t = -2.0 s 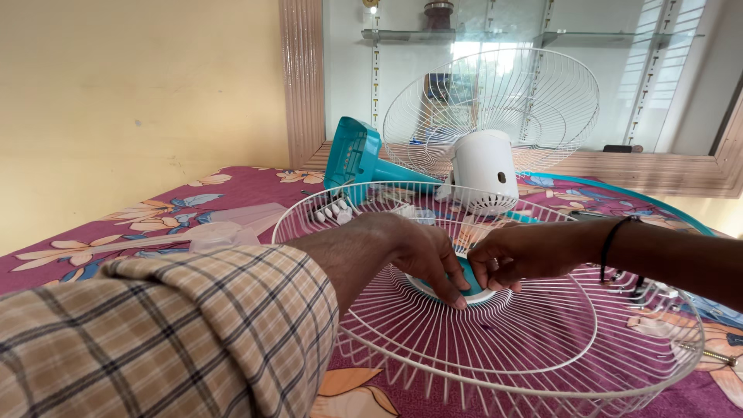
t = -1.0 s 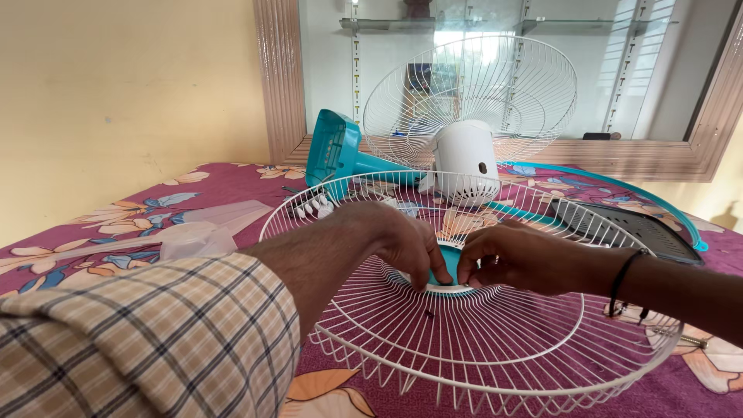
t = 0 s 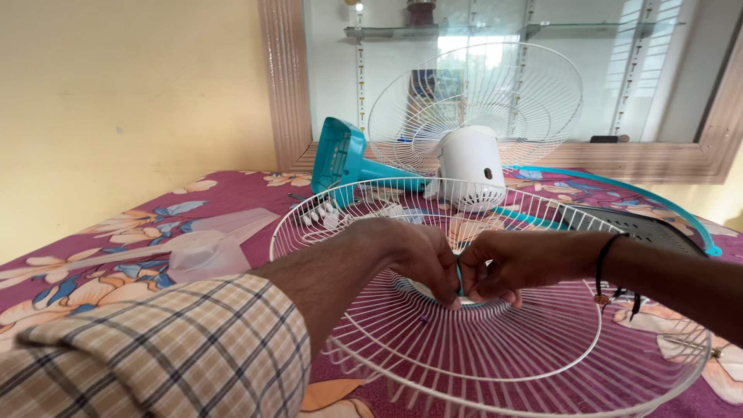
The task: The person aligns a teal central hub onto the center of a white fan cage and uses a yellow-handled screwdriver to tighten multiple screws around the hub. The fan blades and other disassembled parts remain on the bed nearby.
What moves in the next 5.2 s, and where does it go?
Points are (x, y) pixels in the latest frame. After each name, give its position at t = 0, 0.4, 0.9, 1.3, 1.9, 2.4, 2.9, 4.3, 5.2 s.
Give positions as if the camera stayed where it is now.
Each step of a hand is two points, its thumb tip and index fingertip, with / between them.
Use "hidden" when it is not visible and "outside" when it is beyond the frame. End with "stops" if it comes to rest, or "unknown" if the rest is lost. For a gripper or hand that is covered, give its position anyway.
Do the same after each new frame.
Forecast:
small metal screw: hidden hidden (473, 300) hidden hidden hidden hidden hidden (450, 291)
left hand: (451, 311)/(445, 293) (448, 310)/(439, 295) (455, 310)/(460, 292) (460, 302)/(465, 294) (458, 312)/(460, 298) (463, 324)/(440, 302) (468, 313)/(459, 277) (538, 292)/(518, 252) (457, 285)/(443, 247)
right hand: (478, 300)/(481, 300) (474, 299)/(474, 302) (473, 303)/(484, 299) (497, 310)/(484, 290) (492, 315)/(486, 293) (529, 273)/(512, 255) (638, 239)/(628, 242) (685, 309)/(688, 303) (645, 203)/(635, 199)

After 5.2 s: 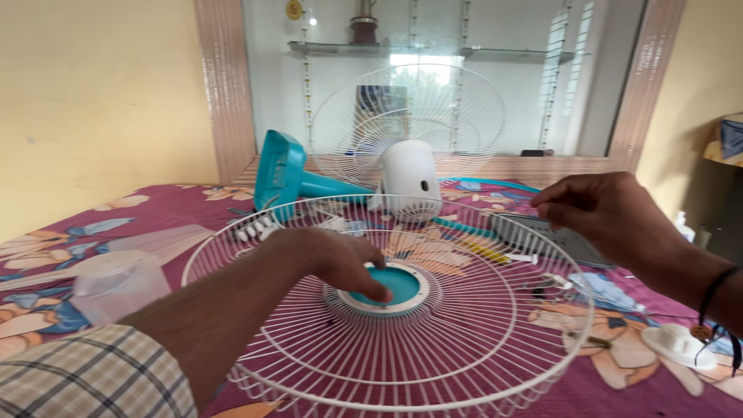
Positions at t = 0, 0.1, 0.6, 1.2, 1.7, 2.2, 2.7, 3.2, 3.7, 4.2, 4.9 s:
left hand: (387, 301)/(378, 263) (389, 298)/(378, 263) (399, 321)/(375, 266) (402, 317)/(366, 274) (401, 317)/(366, 277) (402, 315)/(365, 280) (402, 314)/(366, 279) (402, 315)/(366, 278) (404, 313)/(368, 277) (404, 315)/(368, 278) (405, 313)/(369, 270)
right hand: (547, 214)/(540, 210) (500, 215)/(498, 212) (418, 259)/(416, 259) (420, 266)/(421, 267) (411, 271)/(409, 269) (416, 268)/(410, 265) (415, 271)/(418, 270) (415, 273)/(425, 274) (420, 269)/(414, 266) (410, 271)/(415, 268) (421, 265)/(412, 258)

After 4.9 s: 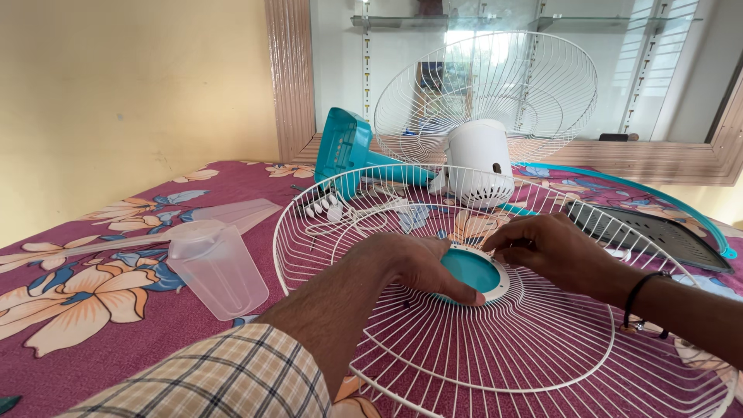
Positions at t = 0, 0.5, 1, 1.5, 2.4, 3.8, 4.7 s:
yellow-handled screwdriver: hidden hidden hidden hidden (565, 241) (651, 235) (604, 178)
left hand: (483, 306)/(436, 257) (480, 306)/(436, 252) (478, 304)/(433, 250) (477, 300)/(434, 247) (472, 318)/(430, 250) (463, 317)/(427, 259) (460, 296)/(422, 239)
right hand: (498, 256)/(487, 248) (484, 258)/(494, 258) (494, 261)/(491, 245) (486, 260)/(505, 263) (689, 204)/(681, 205) (696, 218)/(686, 221) (632, 119)/(624, 154)

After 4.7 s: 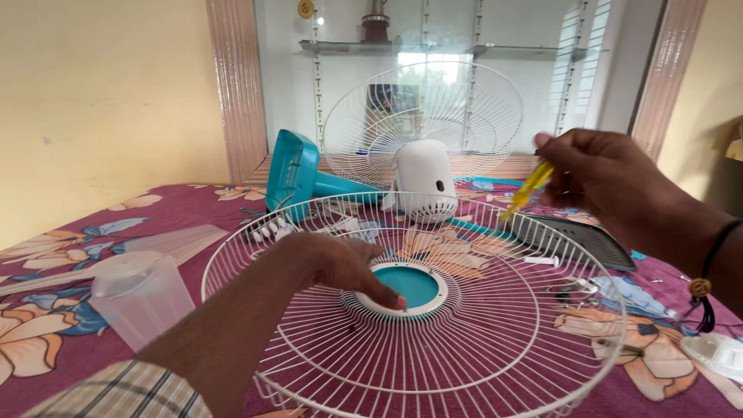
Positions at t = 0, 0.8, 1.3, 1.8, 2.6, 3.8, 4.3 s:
yellow-handled screwdriver: (526, 190) (450, 212) (470, 217) (465, 221) (462, 219) (454, 219) (448, 223)
left hand: (404, 308)/(372, 254) (392, 309)/(363, 264) (367, 262)/(368, 259) (364, 266)/(367, 261) (363, 267)/(365, 259) (388, 272)/(378, 259) (387, 268)/(377, 255)
right hand: (542, 138)/(540, 169) (464, 186)/(462, 193) (485, 189)/(482, 183) (475, 193)/(469, 187) (475, 198)/(462, 184) (455, 211)/(444, 177) (437, 217)/(443, 190)

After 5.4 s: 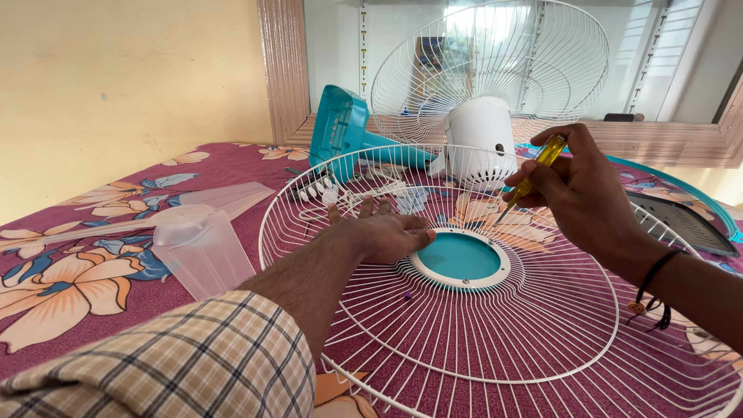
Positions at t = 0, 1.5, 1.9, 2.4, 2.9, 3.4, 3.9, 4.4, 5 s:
yellow-handled screwdriver: (532, 176) (517, 190) (539, 177) (530, 188) (523, 189) (516, 189) (510, 189) (522, 186) (523, 189)
right hand: (530, 161)/(533, 147) (492, 185)/(527, 176) (530, 165)/(547, 149) (529, 174)/(536, 140) (526, 178)/(523, 147) (517, 183)/(513, 151) (489, 189)/(519, 167) (509, 181)/(534, 167) (522, 184)/(525, 139)

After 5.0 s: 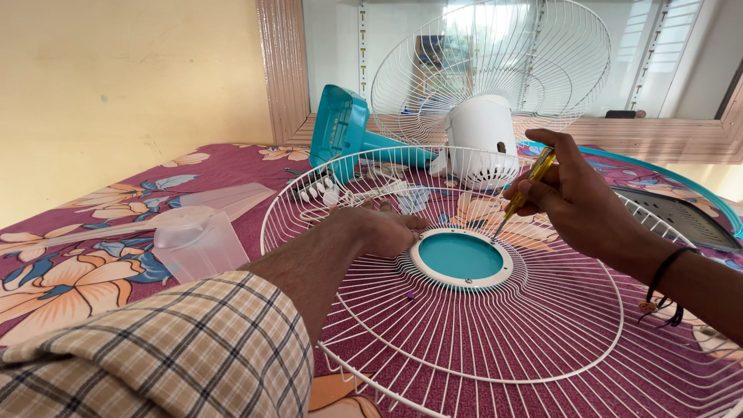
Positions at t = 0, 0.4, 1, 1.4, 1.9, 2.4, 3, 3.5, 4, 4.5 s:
right hand: (523, 183)/(527, 138) (523, 183)/(526, 141) (523, 185)/(525, 148) (523, 184)/(523, 145) (513, 186)/(518, 157) (493, 187)/(513, 166) (522, 181)/(543, 178) (522, 184)/(531, 145) (524, 187)/(525, 150) (521, 185)/(523, 149)

